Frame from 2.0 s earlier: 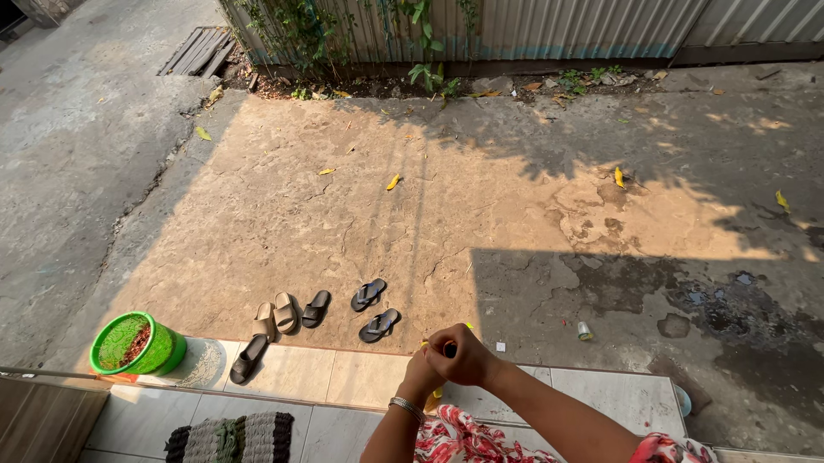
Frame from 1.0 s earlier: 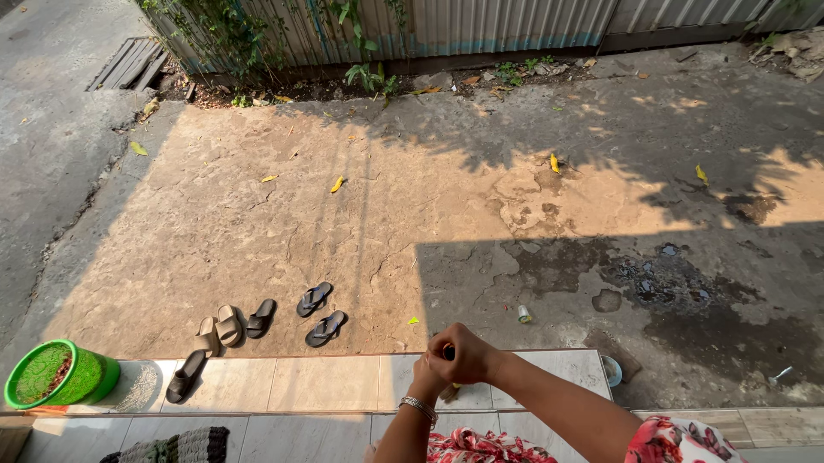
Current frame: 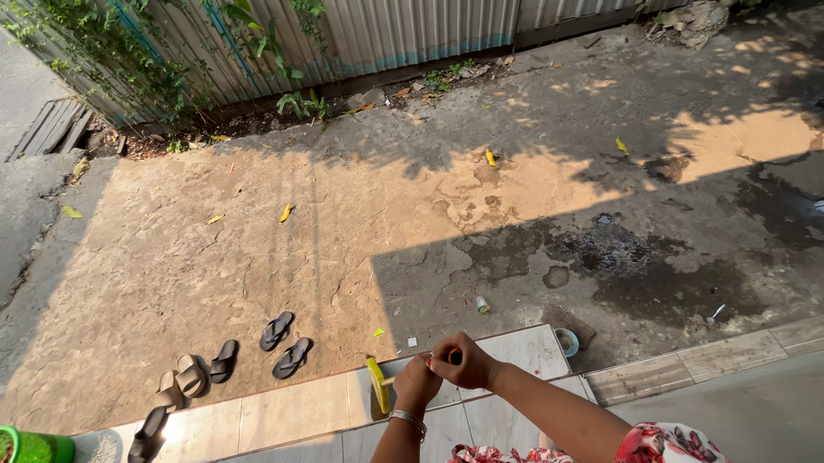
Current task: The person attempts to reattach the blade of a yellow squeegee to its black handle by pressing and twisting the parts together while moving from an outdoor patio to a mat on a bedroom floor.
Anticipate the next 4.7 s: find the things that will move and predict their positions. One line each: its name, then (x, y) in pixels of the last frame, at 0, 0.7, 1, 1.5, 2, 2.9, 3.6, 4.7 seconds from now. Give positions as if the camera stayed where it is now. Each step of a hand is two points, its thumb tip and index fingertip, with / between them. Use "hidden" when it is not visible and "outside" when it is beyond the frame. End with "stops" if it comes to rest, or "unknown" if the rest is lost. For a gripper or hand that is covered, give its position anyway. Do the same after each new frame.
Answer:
yellow broom with long yellow-and-black handle: (390, 381) (627, 280) (589, 296) (609, 318) (590, 305) (622, 387) outside outside
left hand: (440, 364)/(436, 362) (618, 309)/(609, 299) (624, 282)/(614, 283) (615, 322)/(598, 304) (622, 283)/(611, 289) (601, 349)/(589, 332) outside outside
right hand: (434, 364)/(443, 366) (622, 293)/(628, 295) (644, 268)/(664, 275) (625, 305)/(639, 308) (652, 267)/(672, 274) (618, 388)/(656, 380) outside outside

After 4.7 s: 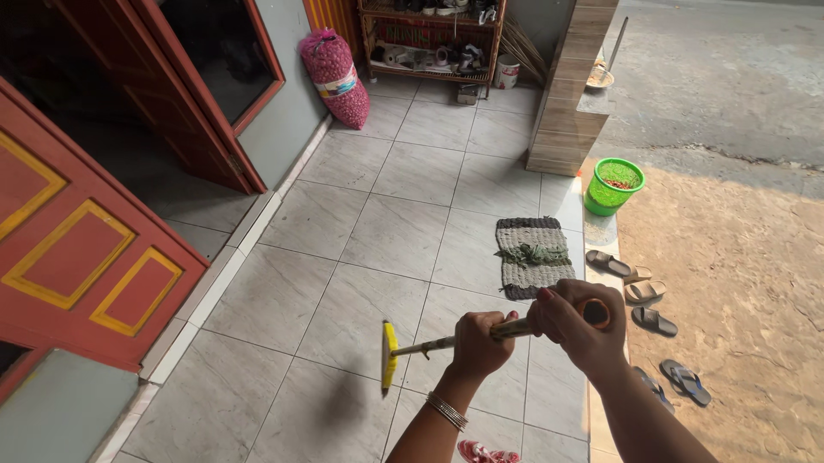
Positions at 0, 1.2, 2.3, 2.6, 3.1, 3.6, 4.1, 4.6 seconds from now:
yellow broom with long yellow-and-black handle: (440, 343) (370, 205) (277, 128) (315, 109) (270, 98) (259, 40) (188, 50) (134, 16)
left hand: (515, 314)/(495, 339) (422, 193)/(415, 209) (322, 129)/(322, 139) (342, 112)/(341, 122) (308, 95)/(307, 110) (299, 49)/(291, 44) (232, 49)/(226, 63) (193, 35)/(183, 42)
right hand: (547, 295)/(566, 330) (403, 154)/(407, 171) (291, 76)/(302, 84) (290, 74)/(296, 78) (308, 40)/(315, 49) outside/(263, 5) (212, 4)/(216, 11) outside

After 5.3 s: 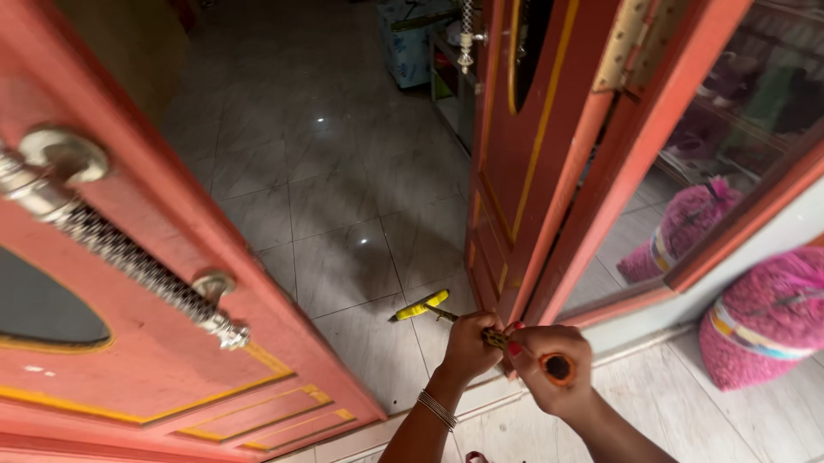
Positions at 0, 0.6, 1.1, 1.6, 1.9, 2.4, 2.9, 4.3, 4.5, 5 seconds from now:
yellow broom with long yellow-and-black handle: (449, 316) (475, 275) (433, 173) (392, 160) (364, 134) (314, 117) (315, 94) (212, 97) (203, 87) (146, 130)
left hand: (516, 332)/(496, 340) (535, 293)/(519, 289) (489, 194)/(477, 203) (438, 174)/(432, 173) (405, 162)/(395, 169) (365, 127)/(356, 136) (354, 105)/(345, 113) (256, 96)/(255, 110) (255, 91)/(252, 99) (194, 134)/(192, 141)
right hand: (518, 347)/(522, 371) (522, 253)/(533, 266) (479, 147)/(494, 160) (403, 96)/(411, 104) (375, 110)/(386, 113) (326, 65)/(342, 71) (319, 67)/(341, 68) (229, 59)/(230, 55) (205, 32)/(215, 38) (149, 84)/(162, 82)

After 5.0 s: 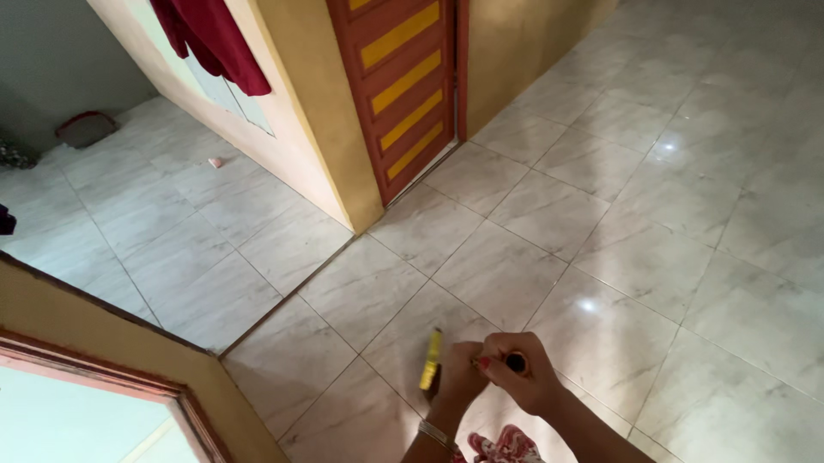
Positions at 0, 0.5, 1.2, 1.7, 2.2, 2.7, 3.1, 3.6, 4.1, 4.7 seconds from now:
yellow broom with long yellow-and-black handle: (442, 361) (431, 288) (398, 215) (386, 158) (300, 174) (240, 141) (228, 153) (209, 98) (215, 104) (171, 76)
left hand: (499, 360)/(489, 366) (498, 288)/(488, 299) (442, 204)/(439, 223) (434, 165)/(425, 174) (345, 170)/(342, 180) (294, 140)/(289, 158) (274, 154)/(272, 167) (258, 94)/(254, 106) (258, 109)/(257, 119) (218, 83)/(217, 87)
right hand: (491, 362)/(512, 373) (486, 268)/(496, 286) (439, 177)/(453, 185) (405, 123)/(416, 129) (314, 142)/(323, 144) (257, 112)/(275, 112) (235, 129)/(247, 132) (234, 52)/(247, 57) (220, 73)/(231, 75) (170, 37)/(178, 37)

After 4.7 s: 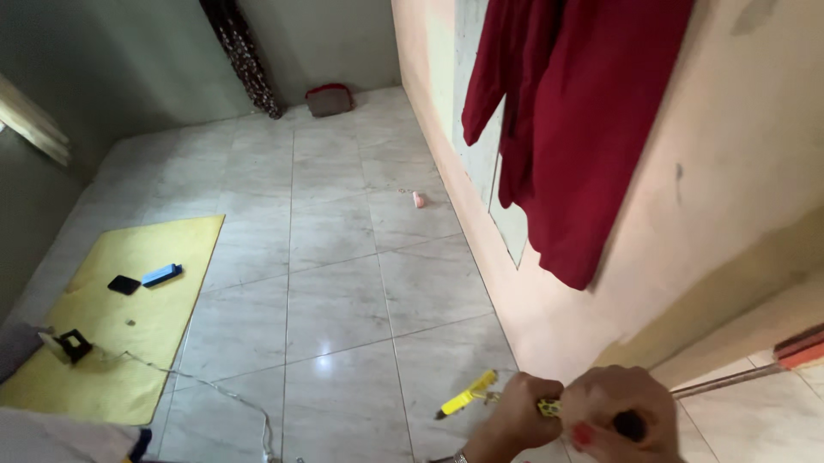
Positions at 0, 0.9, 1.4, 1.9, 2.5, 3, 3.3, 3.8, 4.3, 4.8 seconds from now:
yellow broom with long yellow-and-black handle: (492, 396) (357, 275) (377, 228) (367, 175) (366, 157) (324, 130) (328, 125) (305, 132) (332, 88) (329, 81)
left hand: (569, 411)/(558, 406) (433, 280)/(418, 297) (422, 244)/(416, 244) (426, 175)/(416, 192) (406, 178)/(403, 178) (374, 140)/(365, 153) (360, 146)/(361, 148) (345, 147)/(337, 157) (372, 109)/(363, 117) (364, 94)/(358, 104)
right hand: (577, 427)/(599, 433) (416, 276)/(426, 267) (386, 217)/(399, 220) (424, 150)/(438, 159) (370, 139)/(381, 144) (349, 108)/(358, 117) (318, 113)/(325, 114) (314, 119)/(323, 121) (330, 66)/(339, 68) (348, 61)/(356, 67)

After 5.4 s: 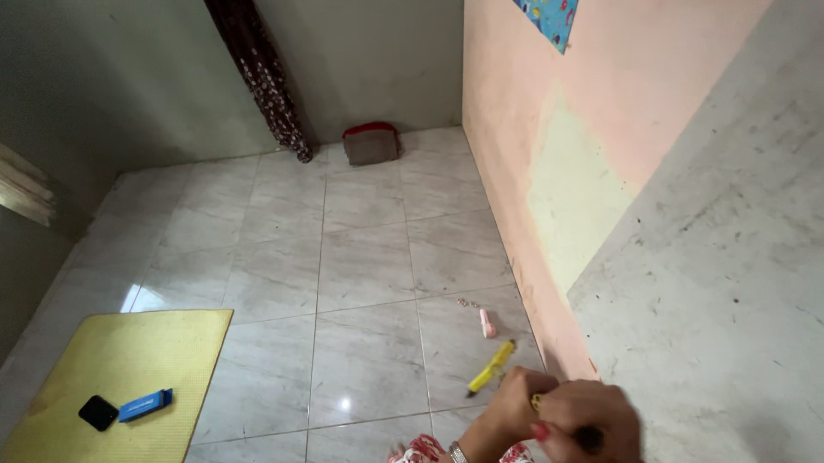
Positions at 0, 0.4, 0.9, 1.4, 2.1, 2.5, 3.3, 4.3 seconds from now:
yellow broom with long yellow-and-black handle: (501, 373) (410, 326) (368, 275) (310, 254) (337, 208) (327, 184) (374, 157) (336, 119)
left hand: (563, 409)/(550, 399) (470, 333)/(459, 345) (431, 285)/(437, 277) (368, 266)/(367, 263) (385, 223)/(375, 238) (377, 191)/(368, 205) (416, 168)/(408, 180) (378, 136)/(374, 142)
right hand: (540, 425)/(561, 430) (447, 344)/(459, 355) (405, 280)/(411, 285) (326, 249)/(336, 257) (327, 212)/(341, 217) (357, 168)/(368, 177) (399, 144)/(408, 150) (344, 95)/(352, 100)

